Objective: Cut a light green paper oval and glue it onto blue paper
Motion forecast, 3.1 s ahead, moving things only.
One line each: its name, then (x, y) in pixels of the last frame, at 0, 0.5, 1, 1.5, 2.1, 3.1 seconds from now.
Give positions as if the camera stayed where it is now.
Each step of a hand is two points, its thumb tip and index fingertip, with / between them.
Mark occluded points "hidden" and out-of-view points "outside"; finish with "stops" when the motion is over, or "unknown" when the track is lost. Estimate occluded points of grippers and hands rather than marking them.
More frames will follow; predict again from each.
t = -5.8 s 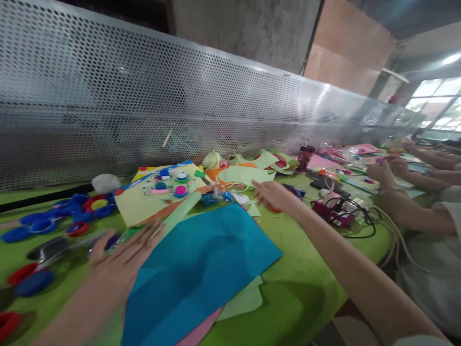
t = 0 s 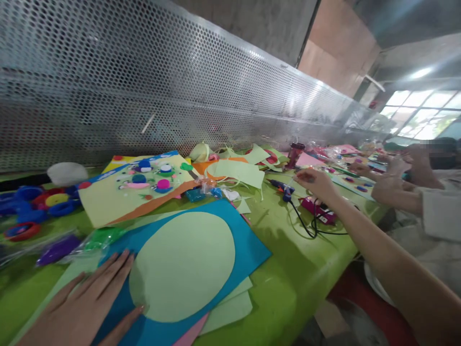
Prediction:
clear hot glue stick: (294, 177) (297, 169) (314, 133) (291, 160) (283, 172) (295, 179)
right hand: (294, 178)/(295, 179) (298, 165)/(301, 166) (323, 134)/(326, 130) (297, 158)/(297, 157) (292, 166)/(293, 167) (300, 182)/(301, 179)

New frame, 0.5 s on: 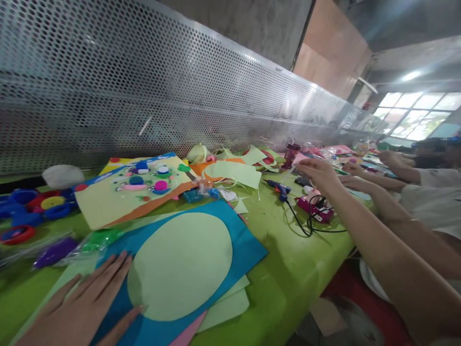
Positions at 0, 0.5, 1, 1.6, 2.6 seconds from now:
clear hot glue stick: (292, 169) (308, 135) (287, 161) (279, 172) (290, 179)
right hand: (294, 165)/(296, 166) (316, 135)/(319, 132) (292, 158)/(292, 158) (287, 166)/(288, 167) (295, 182)/(296, 179)

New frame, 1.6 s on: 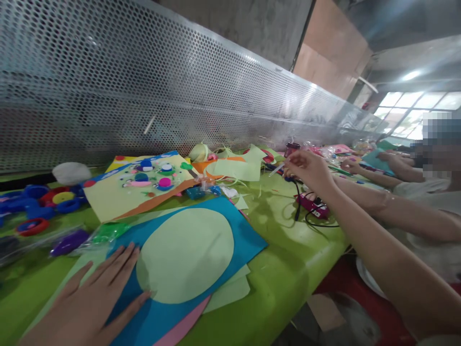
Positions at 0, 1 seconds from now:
clear hot glue stick: (278, 169) (289, 176)
right hand: (286, 163)/(287, 164) (293, 178)/(294, 176)

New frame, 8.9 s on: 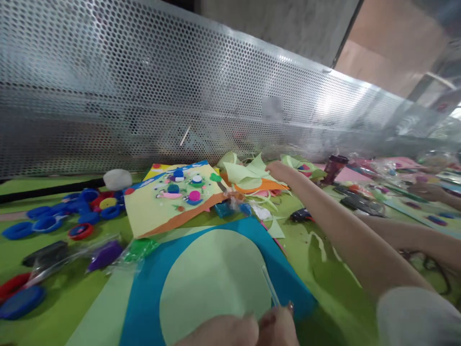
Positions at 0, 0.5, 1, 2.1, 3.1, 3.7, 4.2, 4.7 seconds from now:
clear hot glue stick: (271, 287) (266, 279) (274, 290) (277, 219) (238, 231) (224, 285) (228, 293) (235, 294)
small pointed light green paper scrap: (276, 229) (276, 229) (276, 229) (276, 229) (203, 247) (200, 264) (205, 267) (202, 272)
large light green paper offcut: (249, 173) (262, 174) stops
left hand: (268, 316)/(285, 320) (256, 308)/(260, 305) (280, 343)/(280, 318) (270, 301)/(269, 280) (212, 260)/(215, 269) (211, 299)/(217, 308) (206, 307)/(209, 328) unknown
right hand: (261, 173)/(261, 170) (288, 263)/(294, 281) (312, 333)/(301, 305) (283, 217)/(287, 225) (253, 234)/(252, 233) (253, 296)/(239, 308) (259, 306)/(243, 316) (259, 290)/(255, 288)

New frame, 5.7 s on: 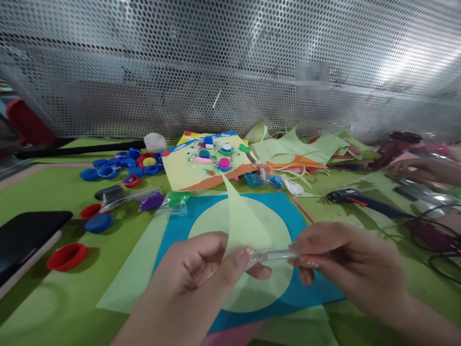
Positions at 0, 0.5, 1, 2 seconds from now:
clear hot glue stick: (274, 256) (369, 174) (321, 174) (280, 249)
small pointed light green paper scrap: (243, 226) (254, 218) (287, 207) (337, 191)
left hand: (251, 248)/(257, 274) (253, 231)/(243, 265) unknown
right hand: (302, 262)/(308, 256) (393, 170)/(380, 186) (333, 175)/(333, 178) (305, 241)/(301, 238)

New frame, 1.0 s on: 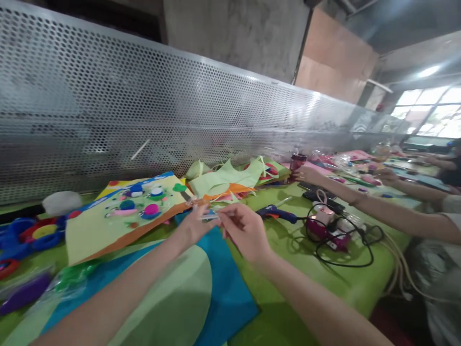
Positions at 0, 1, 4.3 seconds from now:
clear hot glue stick: (210, 216) (159, 311) hidden
small pointed light green paper scrap: (159, 263) (221, 228) (221, 228)
right hand: (219, 215)/(221, 217) (178, 293)/(183, 288) (194, 243)/(201, 247)

